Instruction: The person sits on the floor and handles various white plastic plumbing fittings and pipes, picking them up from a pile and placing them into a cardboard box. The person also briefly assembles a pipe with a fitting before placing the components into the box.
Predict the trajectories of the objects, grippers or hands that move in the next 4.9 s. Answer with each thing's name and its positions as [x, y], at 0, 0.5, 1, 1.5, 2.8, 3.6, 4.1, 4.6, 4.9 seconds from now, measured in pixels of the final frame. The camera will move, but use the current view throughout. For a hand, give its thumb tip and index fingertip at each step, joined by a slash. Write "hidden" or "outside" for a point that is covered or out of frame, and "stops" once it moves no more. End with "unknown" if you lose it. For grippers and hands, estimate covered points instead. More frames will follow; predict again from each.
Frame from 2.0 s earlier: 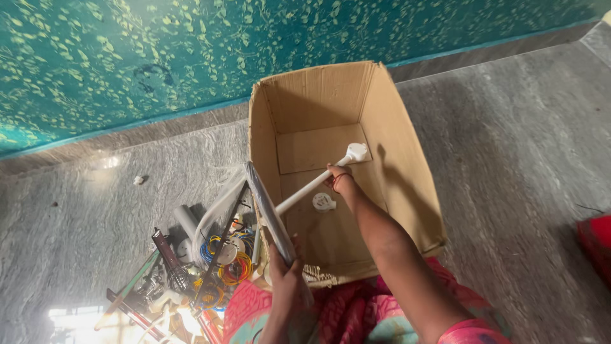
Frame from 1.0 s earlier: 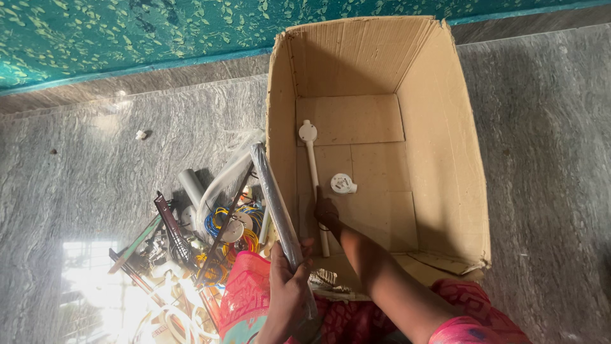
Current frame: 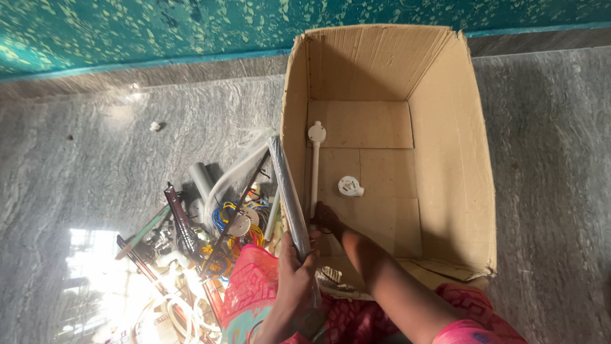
grey pipe in plastic wrap: [293, 212] [288, 208] [280, 235] [262, 241] [255, 281] stops
coiled white hose: [186, 313] [186, 313] [186, 313] [186, 313] [169, 317] [168, 339] [140, 343] outside outside
left hand: [316, 254]/[309, 232] [309, 237]/[300, 222] [312, 258]/[295, 246] [231, 304]/[218, 300] [179, 282]/[179, 281] [192, 314]/[181, 317] [123, 315]/[122, 319] outside/[43, 342] outside
right hand: [305, 221]/[316, 207] [314, 186]/[312, 186] [265, 231]/[268, 219] [259, 218]/[274, 209] [272, 236]/[271, 231] [261, 242]/[262, 238] [268, 280]/[266, 271] [273, 284]/[267, 277] [268, 297]/[260, 291]

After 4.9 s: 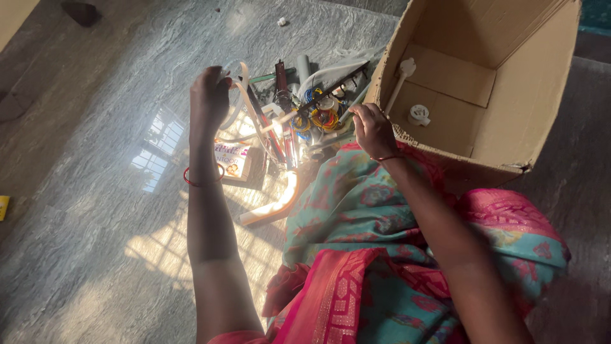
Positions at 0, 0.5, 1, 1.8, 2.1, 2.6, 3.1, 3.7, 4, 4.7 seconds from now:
white pipe with round junction box: [396, 90] [396, 90] [396, 90] [396, 90] [396, 90] [396, 90] [396, 90] [396, 90] [396, 90] [380, 120]
coiled white hose: [239, 107] [255, 160] [248, 167] stops
bent white plastic tap spout: [273, 110] [273, 110] [263, 116] [264, 120] [259, 112] [319, 91] [430, 67] [519, 78] [524, 84] [466, 102]
left hand: [227, 78]/[222, 69] [242, 138]/[243, 136] [279, 119]/[279, 123] [281, 130]/[274, 125] [271, 113]/[268, 114] [276, 104]/[297, 110] [392, 51]/[397, 61] [475, 92]/[486, 73] [473, 90]/[488, 75] [393, 106]/[396, 102]
right hand: [357, 118]/[354, 111] [352, 124]/[350, 121] [331, 144]/[326, 139] [338, 134]/[335, 129] [337, 137]/[336, 135] [342, 101]/[344, 83] [470, 87]/[486, 57] [575, 86]/[580, 75] [594, 85]/[582, 82] [462, 81]/[475, 67]

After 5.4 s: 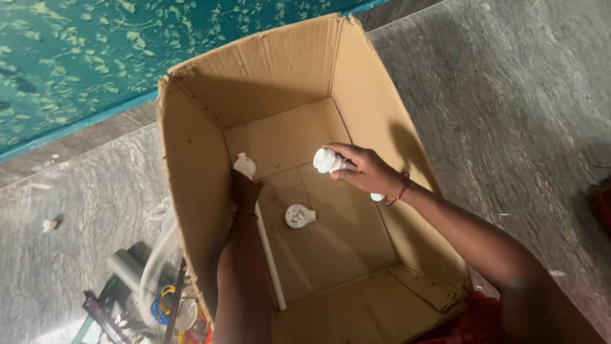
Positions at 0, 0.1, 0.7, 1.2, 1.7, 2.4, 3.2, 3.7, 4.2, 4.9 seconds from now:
white pipe with round junction box: [263, 229] [263, 228] [260, 203] [272, 224] [311, 306] [304, 290] [311, 298] [327, 294] [331, 295] [347, 295]
bent white plastic tap spout: [346, 169] [350, 169] [341, 168] [388, 264] outside outside outside outside outside outside
left hand: [257, 183]/[242, 170] [258, 181]/[241, 167] [272, 163]/[235, 143] [312, 263]/[248, 239] outside [340, 336]/outside outside outside outside outside
right hand: [333, 176]/[325, 147] [334, 176]/[326, 148] [322, 166]/[314, 138] [381, 282]/[355, 240] outside outside outside outside outside outside

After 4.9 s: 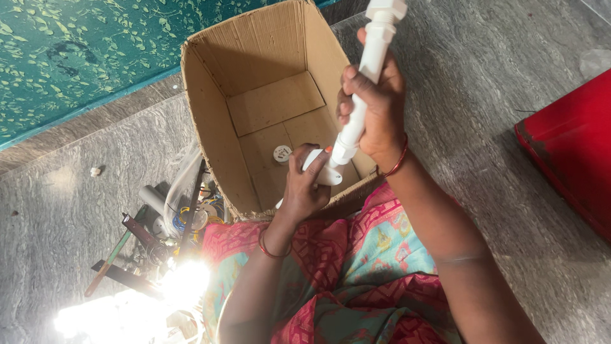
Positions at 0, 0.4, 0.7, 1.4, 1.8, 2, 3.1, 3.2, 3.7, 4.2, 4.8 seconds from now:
white pipe with round junction box: [310, 174] [313, 169] [312, 168] [243, 157] [264, 156] [270, 135] [269, 170] stops
bent white plastic tap spout: [366, 84] [353, 84] [355, 83] [289, 122] [288, 132] [305, 131] [285, 154] [287, 151] [264, 135] [249, 144] [247, 146]
left hand: [321, 179]/[329, 151] [323, 176]/[320, 147] [319, 175]/[318, 148] [196, 151]/[150, 167] [217, 147]/[174, 155] [239, 140]/[194, 136] [188, 129]/[171, 129] [189, 129]/[173, 129] [224, 124]/[209, 125] [207, 130]/[210, 131] [205, 134]/[203, 132]
right hand: [348, 72]/[362, 32] [343, 86]/[346, 58] [342, 94]/[348, 56] [288, 154]/[285, 145] [296, 164]/[299, 157] [300, 161]/[306, 151] [268, 161]/[275, 162] [272, 159]/[273, 155] [260, 137]/[255, 130] [271, 162]/[268, 155] [263, 166]/[272, 153]

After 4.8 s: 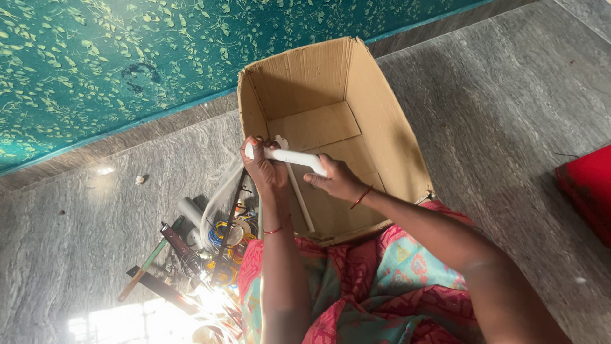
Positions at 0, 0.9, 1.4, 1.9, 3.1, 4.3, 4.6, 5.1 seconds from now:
white pipe with round junction box: [295, 186] [295, 186] [295, 186] [295, 186] [295, 186] [285, 162] [279, 164] [279, 164]
bent white plastic tap spout: [290, 157] [298, 140] [312, 134] [326, 136] [297, 124] [293, 121] stops
left hand: [254, 141]/[251, 140] [245, 142]/[251, 137] [284, 140]/[260, 127] [290, 183]/[281, 167] [286, 199]/[276, 176] [293, 207]/[280, 184] [288, 196]/[283, 182] [330, 181]/[318, 155]
right hand: [304, 177]/[313, 166] [322, 150]/[320, 136] [337, 150]/[340, 144] [338, 144]/[342, 142] [315, 141]/[317, 141] [280, 176]/[286, 167] [287, 180]/[291, 169] [322, 159]/[322, 150]

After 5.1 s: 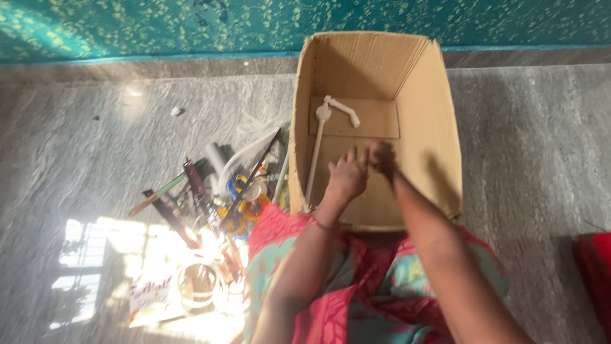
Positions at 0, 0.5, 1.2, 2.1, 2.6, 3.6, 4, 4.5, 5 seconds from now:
maroon wall hook rail: [251, 176] [251, 176] [251, 176] [256, 169] [241, 183] [228, 127] [331, 112] [385, 129] [410, 135]
left hand: [367, 174]/[365, 147] [261, 220]/[253, 214] [246, 239]/[235, 229] [239, 215]/[238, 211] [218, 204]/[220, 206] [165, 227]/[167, 222] [217, 220]/[235, 204] [287, 219]/[292, 202] [393, 242]/[387, 223]
right hand: [361, 152]/[364, 143] [391, 154]/[392, 142] [382, 183]/[378, 163] [377, 181]/[369, 165] [380, 180]/[373, 167] [373, 178]/[367, 166] [399, 156]/[390, 125] [431, 146]/[440, 111] [423, 146]/[435, 116]

